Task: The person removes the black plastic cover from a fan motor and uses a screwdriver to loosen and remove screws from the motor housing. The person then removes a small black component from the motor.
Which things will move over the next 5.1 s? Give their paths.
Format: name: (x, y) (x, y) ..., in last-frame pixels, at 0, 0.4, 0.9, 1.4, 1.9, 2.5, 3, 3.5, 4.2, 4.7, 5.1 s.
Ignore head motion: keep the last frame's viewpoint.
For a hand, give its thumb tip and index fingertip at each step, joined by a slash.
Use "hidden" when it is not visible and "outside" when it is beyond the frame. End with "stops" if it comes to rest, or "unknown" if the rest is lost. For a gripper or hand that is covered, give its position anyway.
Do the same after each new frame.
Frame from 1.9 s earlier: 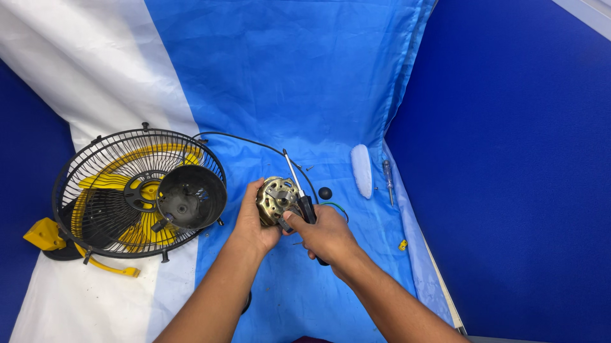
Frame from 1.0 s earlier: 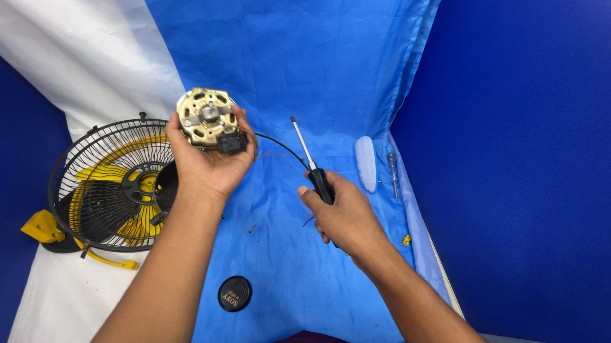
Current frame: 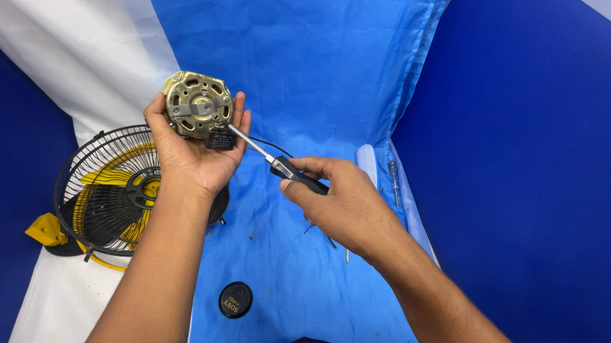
brass-colored metal fan motor: (199, 105) (200, 107) (212, 116) (212, 121) (215, 123) (228, 131) (272, 157) (281, 184) (271, 190) (268, 188) (265, 187)
black-handled screwdriver: (283, 168) (281, 168) (285, 174) (286, 177) (288, 178) (296, 185) (328, 208) (329, 224) (322, 233) (321, 224) (314, 214)
small black capacitor with wires: (220, 140) (221, 138) (230, 148) (230, 151) (232, 154) (239, 163) (277, 186) (285, 208) (279, 212) (278, 208) (275, 207)
left hand: (156, 95)/(206, 83) (160, 96)/(209, 86) (176, 102)/(220, 95) (180, 107)/(219, 100) (183, 107)/(223, 101) (199, 111)/(237, 112) (253, 134)/(280, 144) (263, 165)/(289, 171) (249, 173)/(279, 176) (246, 175)/(275, 175) (244, 173)/(273, 174)
right hand: (279, 185)/(282, 177) (283, 186)/(282, 178) (284, 190)/(284, 187) (285, 194)/(287, 188) (289, 196)/(289, 196) (311, 192)/(314, 216) (341, 210)/(334, 228) (334, 240)/(342, 216) (328, 253)/(332, 235) (329, 245)/(333, 227) (325, 220)/(336, 240)

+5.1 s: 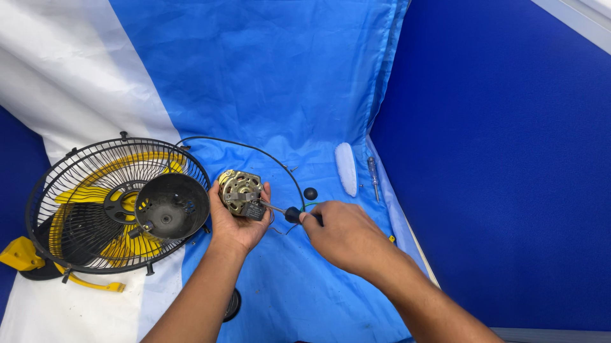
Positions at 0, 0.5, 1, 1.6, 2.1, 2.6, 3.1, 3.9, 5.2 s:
brass-colored metal fan motor: (240, 191) (238, 192) (233, 181) (225, 158) (229, 159) (231, 155) (224, 147) (217, 149) (209, 148)
black-handled screwdriver: (292, 215) (293, 215) (300, 217) (301, 204) (303, 201) (309, 196) (298, 197) (297, 194) (291, 194)
small black capacitor with wires: (253, 212) (251, 210) (247, 198) (243, 178) (246, 181) (247, 183) (239, 175) (235, 175) (229, 175)
left hand: (216, 180)/(247, 177) (211, 184)/(247, 177) (205, 177)/(242, 166) (195, 151)/(234, 141) (197, 146)/(239, 140) (198, 138)/(241, 139) (188, 130)/(234, 129) (181, 133)/(223, 130) (172, 132)/(216, 129)
right hand: (304, 221)/(317, 239) (301, 235)/(304, 209) (310, 238)/(313, 219) (310, 225)/(311, 205) (313, 221)/(312, 207) (320, 216)/(320, 193) (310, 213)/(313, 206) (303, 206)/(308, 179) (309, 203)/(326, 195)

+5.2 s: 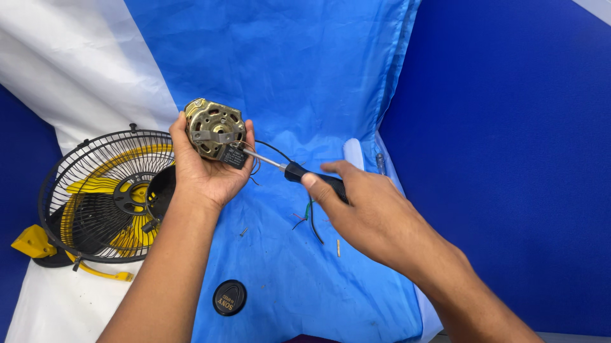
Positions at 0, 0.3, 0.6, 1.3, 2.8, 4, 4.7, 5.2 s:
black-handled screwdriver: (294, 172) (291, 164) (286, 170) (291, 170) (282, 176) (287, 168) (289, 161) (284, 161)
left hand: (178, 110)/(223, 109) (173, 109)/(221, 108) (171, 109)/(218, 108) (180, 116)/(222, 116) (175, 116)/(217, 115) (168, 108)/(210, 106) stops
right hand: (312, 181)/(331, 176) (313, 185)/(309, 160) (295, 187)/(321, 162) (312, 183)/(320, 179) (290, 184)/(309, 163) (315, 205)/(311, 185) (306, 182)/(301, 152) (308, 181)/(294, 157)

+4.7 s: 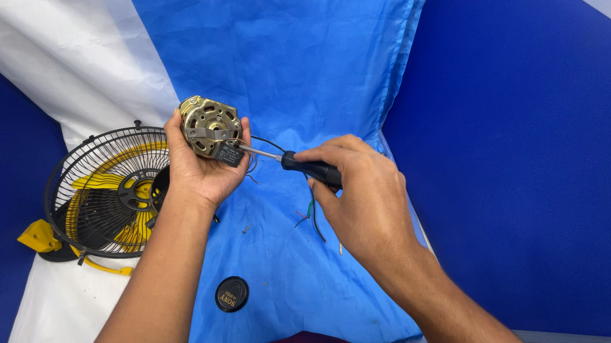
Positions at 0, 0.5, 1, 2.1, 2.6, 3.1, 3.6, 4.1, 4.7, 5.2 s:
brass-colored metal fan motor: (210, 127) (206, 127) (204, 127) (226, 147) stops
black-handled screwdriver: (289, 161) (285, 160) (282, 162) (292, 176) (293, 187) (297, 182) (294, 177) (295, 175) (294, 173) (297, 178)
small black capacitor with wires: (228, 154) (226, 156) (224, 155) (240, 173) stops
left hand: (173, 105)/(216, 106) (171, 108)/(213, 106) (167, 110)/(213, 108) (195, 129)/(234, 129) (197, 131)/(236, 132) (195, 129)/(236, 131) stops
right hand: (307, 182)/(302, 152) (308, 182)/(295, 157) (300, 183)/(294, 152) (308, 184)/(318, 185) (305, 192)/(323, 205) (305, 204)/(316, 172) (309, 197)/(299, 167) (312, 195)/(311, 175) (308, 191)/(296, 161) (320, 192)/(318, 183)

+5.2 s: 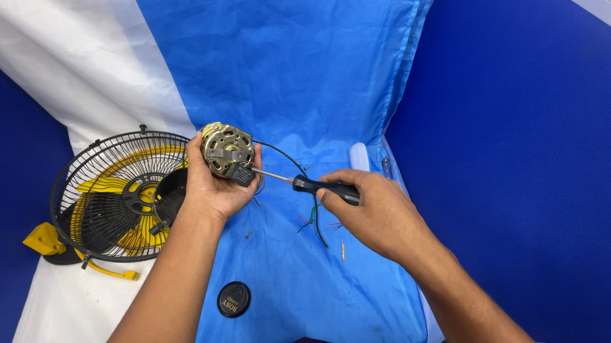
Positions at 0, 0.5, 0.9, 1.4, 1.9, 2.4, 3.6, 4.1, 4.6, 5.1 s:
brass-colored metal fan motor: (227, 150) (226, 150) (224, 151) (222, 149) (223, 148) (223, 148) (222, 149) (220, 140) (234, 119) (252, 131)
black-handled screwdriver: (301, 183) (298, 185) (294, 178) (291, 175) (294, 179) (293, 182) (292, 184) (307, 210) (310, 144) (298, 152)
small black capacitor with wires: (242, 175) (240, 175) (238, 176) (236, 174) (238, 174) (239, 175) (236, 175) (235, 170) (252, 160) (260, 176)
left hand: (196, 132)/(235, 133) (194, 132)/(233, 133) (193, 132)/(232, 133) (190, 130)/(230, 130) (192, 130)/(232, 132) (193, 130)/(232, 131) (191, 130)/(232, 131) (185, 125)/(236, 126) (192, 105)/(253, 101) (214, 110)/(272, 120)
right hand: (325, 196)/(322, 188) (312, 192)/(326, 196) (311, 201)/(301, 169) (316, 195)/(302, 171) (315, 194)/(315, 178) (314, 188)/(313, 179) (320, 202)/(307, 182) (324, 241)/(314, 229) (269, 171)/(282, 151) (260, 175)/(268, 157)

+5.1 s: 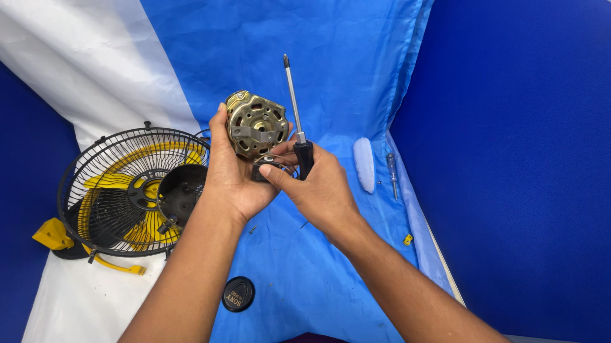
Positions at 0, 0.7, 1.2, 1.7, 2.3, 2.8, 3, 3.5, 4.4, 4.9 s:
brass-colored metal fan motor: (256, 125) (263, 197) (266, 222) (257, 233) (273, 211) (267, 212) (269, 220) (278, 230) (263, 227) (280, 226)
black-handled screwdriver: (303, 147) (350, 220) (318, 243) (321, 219) (311, 203) (310, 202) (307, 207) (314, 217) (305, 239) (308, 222)
small black capacitor with wires: (264, 171) (309, 244) (307, 248) (312, 224) hidden hidden hidden (301, 203) stops
left hand: (216, 103)/(276, 113) (237, 175)/(278, 185) (245, 200)/(279, 211) (238, 210)/(272, 226) (257, 196)/(280, 203) (241, 184)/(275, 200) (247, 194)/(281, 211) (256, 209)/(295, 223) (247, 208)/(266, 215) (276, 209)/(263, 227)
right hand: (263, 170)/(272, 152) (328, 229)/(329, 229) (303, 268)/(313, 242) (308, 235)/(320, 217) (298, 194)/(290, 213) (282, 212)/(288, 192) (282, 218)/(286, 200) (294, 222)/(295, 222) (299, 250)/(306, 235) (293, 229)/(303, 229)

